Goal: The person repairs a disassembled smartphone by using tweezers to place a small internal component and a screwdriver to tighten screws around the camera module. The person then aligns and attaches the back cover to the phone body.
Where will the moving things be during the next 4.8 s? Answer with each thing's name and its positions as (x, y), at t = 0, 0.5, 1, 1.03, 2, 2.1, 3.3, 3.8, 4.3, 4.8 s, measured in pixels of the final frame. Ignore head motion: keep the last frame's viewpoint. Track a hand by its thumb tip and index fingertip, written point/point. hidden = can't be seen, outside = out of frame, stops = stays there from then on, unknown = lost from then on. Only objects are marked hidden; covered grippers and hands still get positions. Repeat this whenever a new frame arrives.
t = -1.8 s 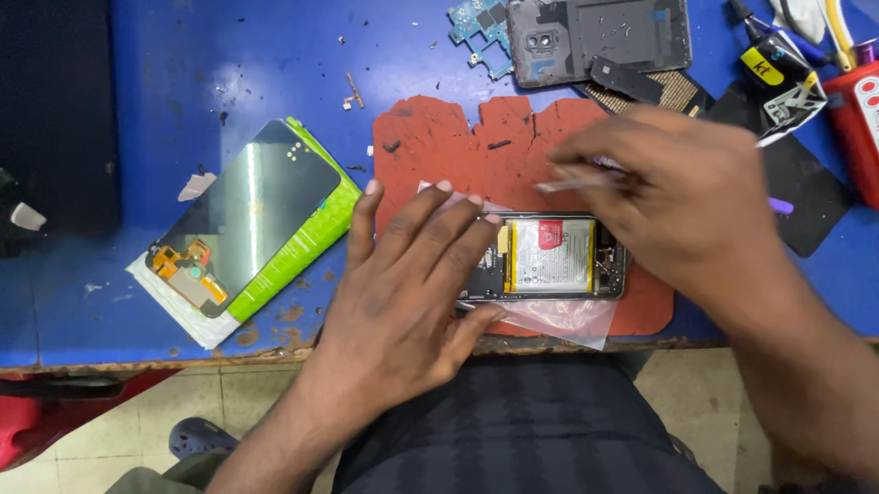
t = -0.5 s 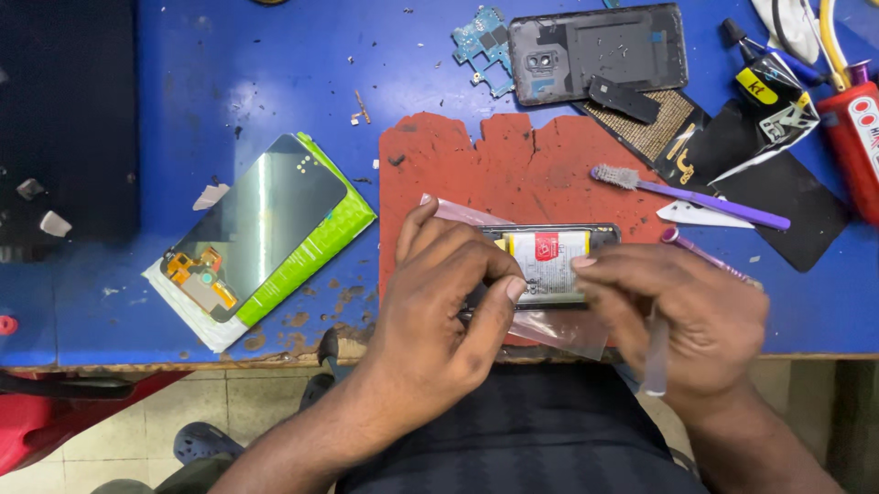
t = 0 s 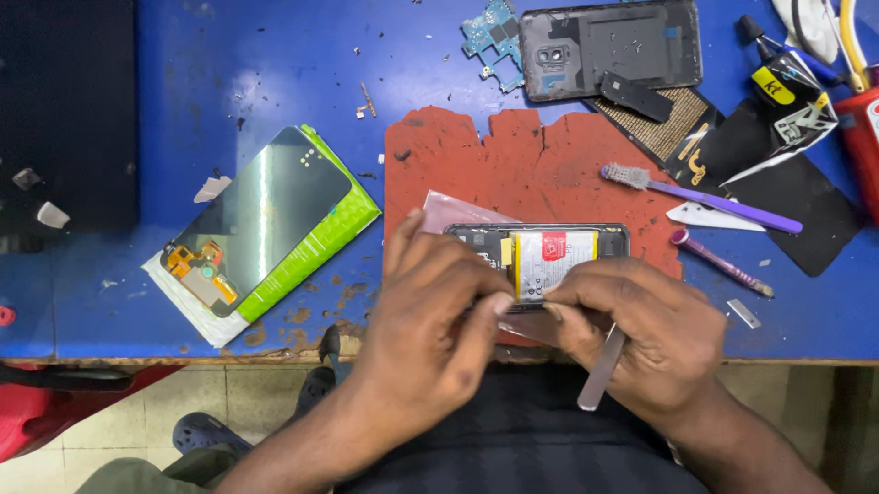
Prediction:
metal tweezers: (607, 357) (565, 376) (549, 376) (549, 376) (551, 390) (549, 386) (551, 383) (630, 380) (713, 267) (672, 254)
left hand: (500, 302)/(498, 298) (457, 340)/(469, 310) (469, 358)/(485, 322) (472, 358)/(488, 319) (484, 347)/(496, 319) (482, 350)/(496, 321) (479, 354)/(492, 317) (474, 342)/(481, 320) (483, 348)/(498, 320) (484, 351)/(507, 314)
right hand: (553, 304)/(567, 287) (531, 328)/(537, 312) (526, 326)/(529, 312) (526, 328)/(529, 312) (548, 346)/(522, 317) (554, 345)/(522, 316) (553, 344)/(525, 313) (601, 318)/(596, 298) (670, 266)/(682, 239) (667, 272)/(680, 234)

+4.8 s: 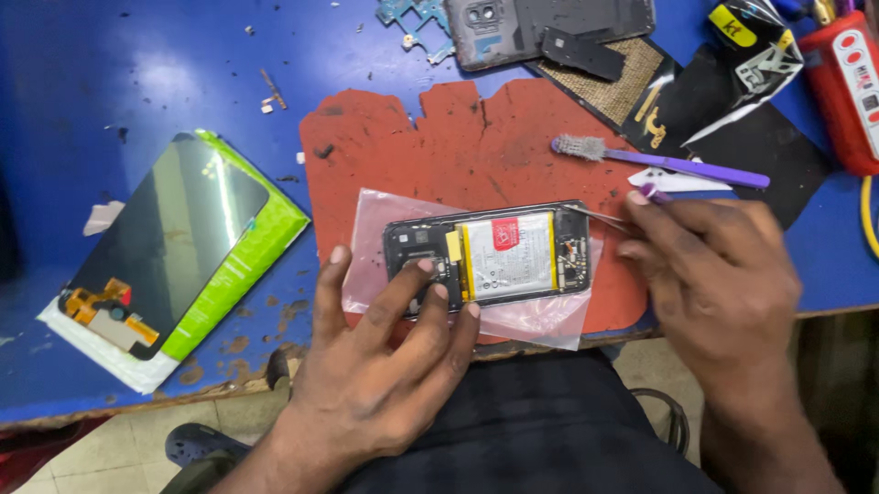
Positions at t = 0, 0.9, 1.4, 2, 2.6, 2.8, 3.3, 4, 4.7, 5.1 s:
metal tweezers: (635, 228) hidden hidden hidden (603, 228) stops
purple metal precision screwdriver: (655, 195) (543, 80) (476, 96) (520, 254) (498, 302) (497, 307) (509, 293) (537, 325) (527, 331) (574, 277)
opened smartphone with exposed battery: (488, 258) (480, 261) (476, 265) (462, 267) (476, 266) (476, 263) (478, 264) (482, 259) stops
left hand: (444, 350)/(465, 309) (437, 357)/(452, 311) (434, 371)/(449, 319) (414, 314)/(395, 286) (416, 309)/(404, 296) (415, 310)/(406, 296) (418, 312)/(408, 297) (447, 349)/(453, 311) stops
right hand: (631, 245)/(642, 205) (540, 86)/(612, 28) (480, 110)/(535, 42) (520, 256)/(585, 212) (505, 306)/(582, 273) (502, 314)/(566, 283) (513, 299)/(587, 264) (536, 335)/(580, 321) (524, 347)/(558, 328) (567, 287)/(624, 237)

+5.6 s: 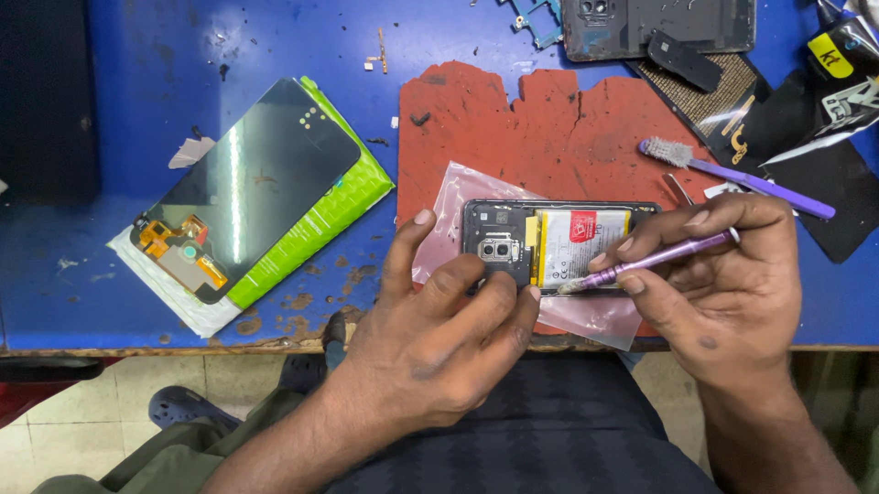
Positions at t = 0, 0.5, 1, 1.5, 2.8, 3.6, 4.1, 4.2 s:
purple metal precision screwdriver: (648, 261) (651, 273) (586, 303) (587, 304) hidden hidden (723, 275) (736, 259)
right hand: (632, 275)/(696, 227) (627, 287)/(697, 249) (580, 332)/(596, 303) (580, 341)/(599, 321) (582, 347)/(595, 317) (581, 339)/(614, 313) (673, 283)/(748, 237) (697, 268)/(792, 220)

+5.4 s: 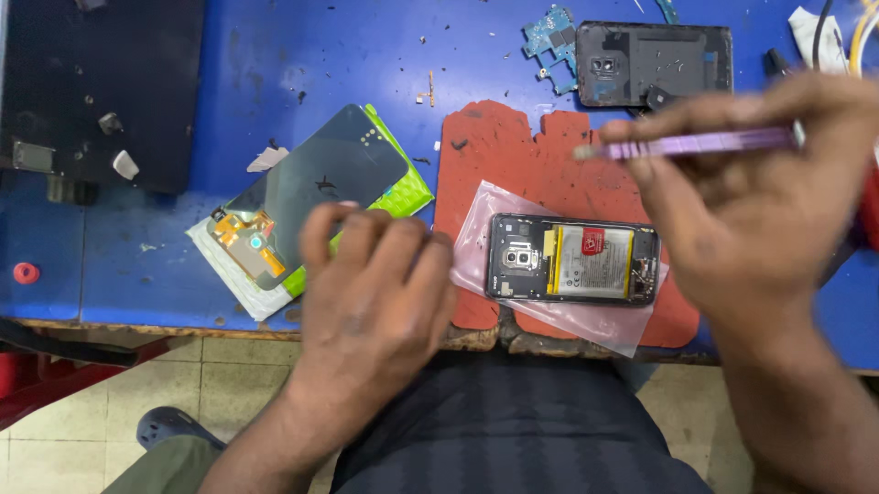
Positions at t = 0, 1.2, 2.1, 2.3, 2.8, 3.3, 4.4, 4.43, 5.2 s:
purple metal precision screwdriver: (689, 144) (637, 249) (653, 274) (651, 294) (617, 330) (614, 330) (651, 280) (650, 280) (649, 305)
left hand: (442, 268)/(439, 248) (531, 277)/(518, 263) (541, 311)/(529, 237) (525, 316)/(526, 221) (518, 311)/(523, 217) (520, 313)/(524, 220) (542, 328)/(546, 291) (542, 327)/(545, 294) (541, 322)/(533, 305)
right hand: (638, 162)/(723, 138) (610, 262)/(696, 238) (627, 284)/(721, 246) (631, 306)/(712, 283) (594, 334)/(638, 337) (590, 337)/(633, 332) (628, 283)/(698, 250) (625, 283)/(695, 252) (614, 305)/(697, 281)

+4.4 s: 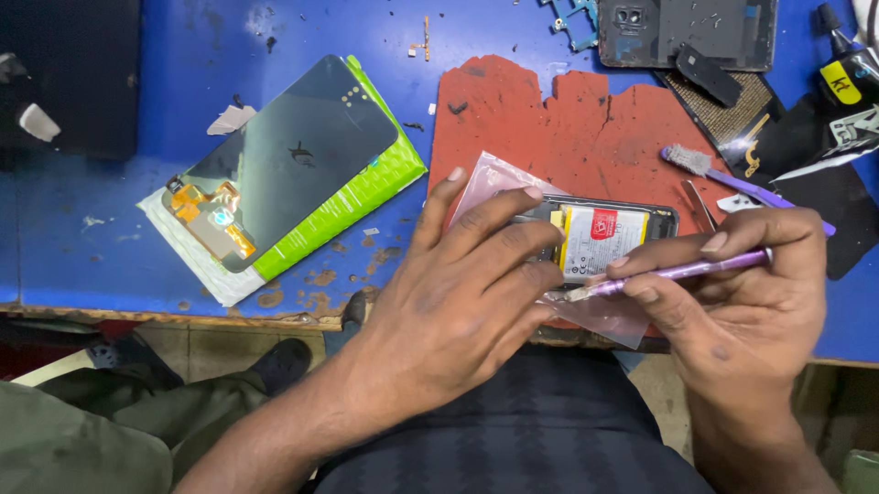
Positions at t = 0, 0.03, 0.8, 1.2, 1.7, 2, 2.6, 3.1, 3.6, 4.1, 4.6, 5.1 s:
purple metal precision screwdriver: (666, 274) (665, 274) (664, 303) (646, 309) (676, 308) (656, 325) (641, 327) (619, 316) (623, 316) (625, 315) (621, 316) (601, 304)
left hand: (542, 320)/(551, 281) (543, 319)/(549, 284) (541, 313)/(535, 295) (537, 313)/(535, 292) (533, 298)/(551, 202) (538, 294)/(548, 196) (538, 295)/(547, 201) (536, 293)/(545, 198) stops
right hand: (640, 275)/(724, 245) (637, 276)/(720, 247) (624, 300)/(722, 281) (612, 311)/(706, 292) (634, 293)/(661, 282) (588, 299)/(618, 294) (593, 313)/(655, 310) (586, 307)/(658, 316) (587, 309)/(660, 311) (589, 307)/(666, 310) (585, 309)/(658, 314) (584, 310)/(642, 316)

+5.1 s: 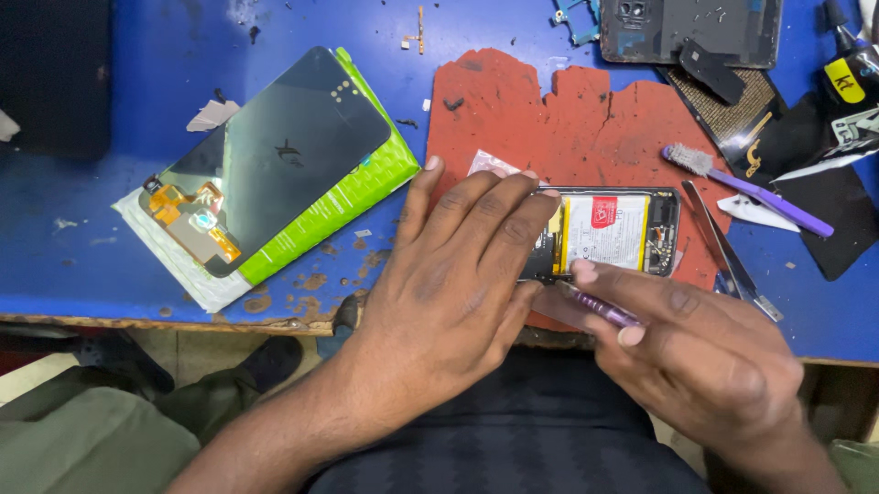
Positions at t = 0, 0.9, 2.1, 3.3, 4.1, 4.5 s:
purple metal precision screwdriver: (604, 309) (594, 305) hidden hidden (807, 228) outside
opened smartphone with exposed battery: (582, 233) (573, 236) (574, 237) (581, 240) (616, 248) (640, 254)
left hand: (532, 294)/(544, 194) (527, 292)/(538, 198) (522, 291)/(536, 195) (529, 293)/(543, 199) (556, 303)/(593, 187) (577, 296)/(616, 205)
right hand: (586, 313)/(648, 324) (579, 321)/(640, 316) (582, 327)/(620, 310) (575, 323)/(606, 297) (788, 246)/(811, 247) (672, 299)/(691, 253)

